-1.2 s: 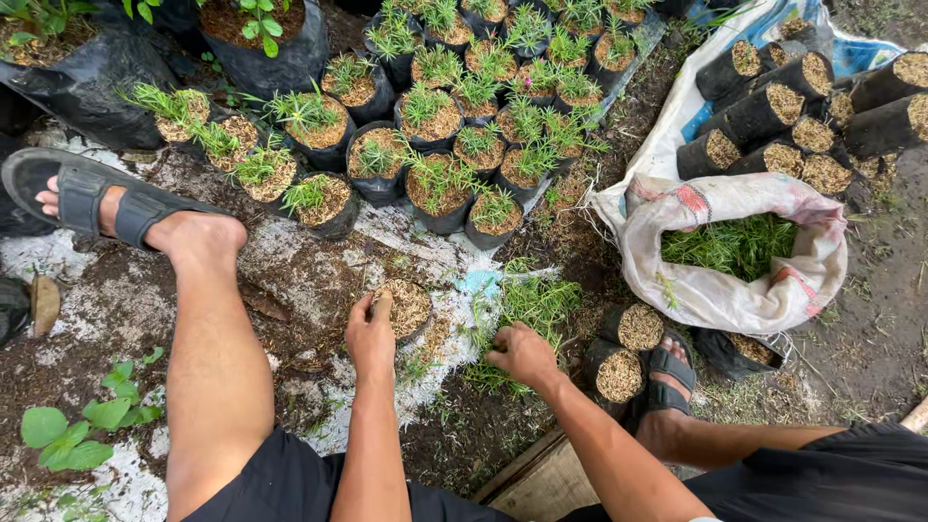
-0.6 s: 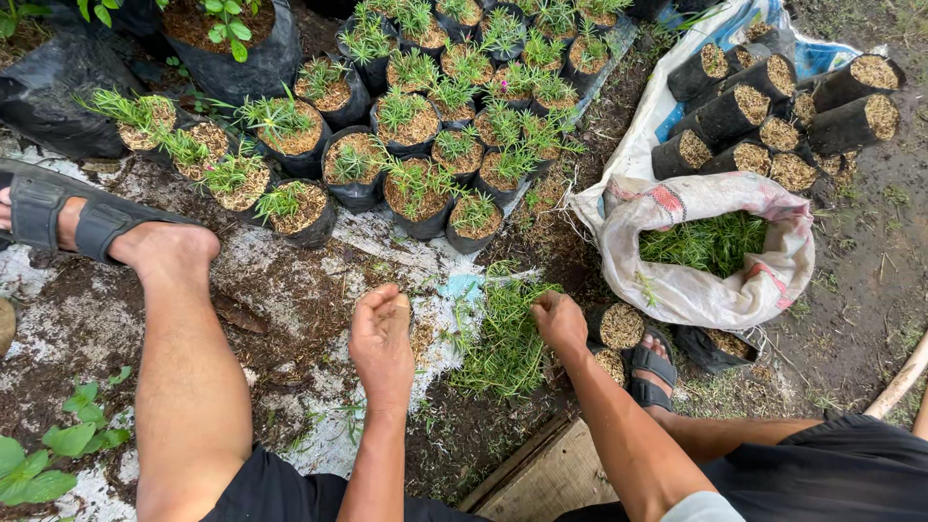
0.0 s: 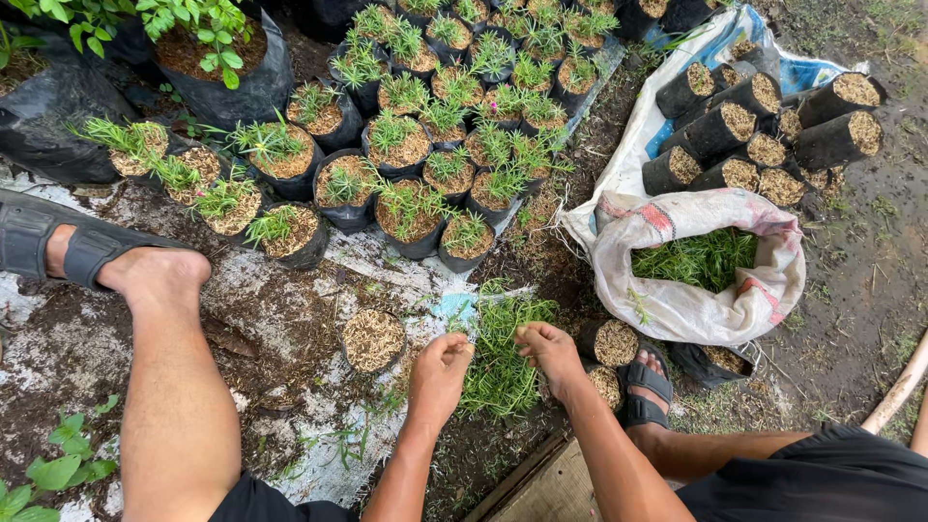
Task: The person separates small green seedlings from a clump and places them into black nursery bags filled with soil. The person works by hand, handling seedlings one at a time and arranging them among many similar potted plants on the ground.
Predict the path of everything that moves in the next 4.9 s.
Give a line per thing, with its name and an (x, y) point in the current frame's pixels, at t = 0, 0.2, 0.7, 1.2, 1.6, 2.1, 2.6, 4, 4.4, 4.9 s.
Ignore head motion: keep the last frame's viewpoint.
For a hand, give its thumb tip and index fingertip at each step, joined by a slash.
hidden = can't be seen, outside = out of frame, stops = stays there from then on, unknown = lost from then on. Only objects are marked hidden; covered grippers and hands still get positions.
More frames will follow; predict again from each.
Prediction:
small bunch of green seedlings: (464, 334) (484, 354) (459, 331) (457, 327) (462, 336) (460, 333) (457, 335) (462, 328) (469, 324) (452, 325)
left hand: (468, 351)/(463, 344) (480, 355)/(478, 352) (454, 344)/(457, 342) (457, 344)/(461, 337) (458, 346)/(465, 343) (453, 346)/(458, 342) (448, 343)/(454, 341) (468, 349)/(469, 345) (480, 342)/(481, 338) (451, 336)/(451, 333)
right hand: (520, 334)/(517, 338) (490, 366)/(487, 372) (507, 334)/(518, 343) (512, 329)/(510, 336) (488, 339)/(489, 342) (519, 326)/(520, 325) (520, 347)/(524, 356) (538, 322)/(536, 326) (524, 332)/(518, 326) (549, 343)/(554, 336)

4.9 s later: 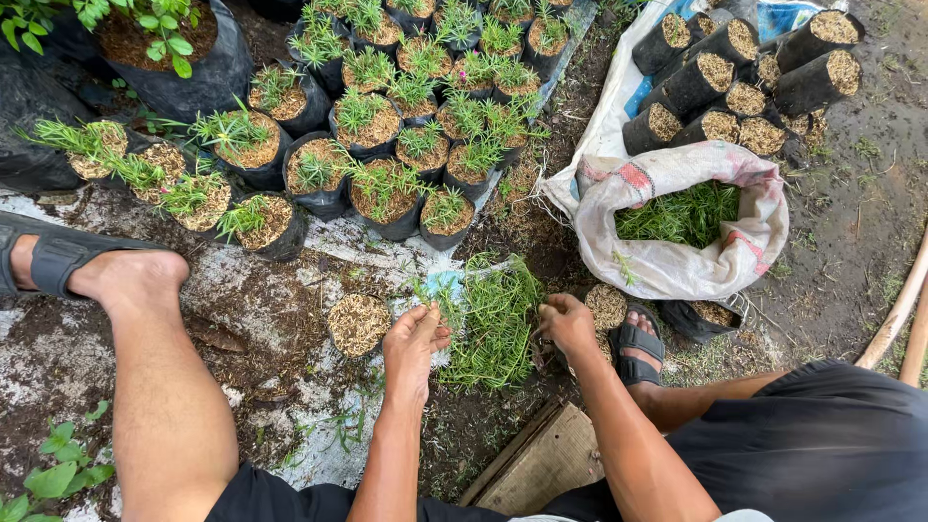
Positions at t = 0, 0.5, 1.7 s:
left hand: (436, 310)/(437, 307) (447, 323)/(449, 321) (438, 322)/(440, 319)
right hand: (538, 308)/(543, 302) (530, 310)/(530, 312) (514, 299)/(512, 295)

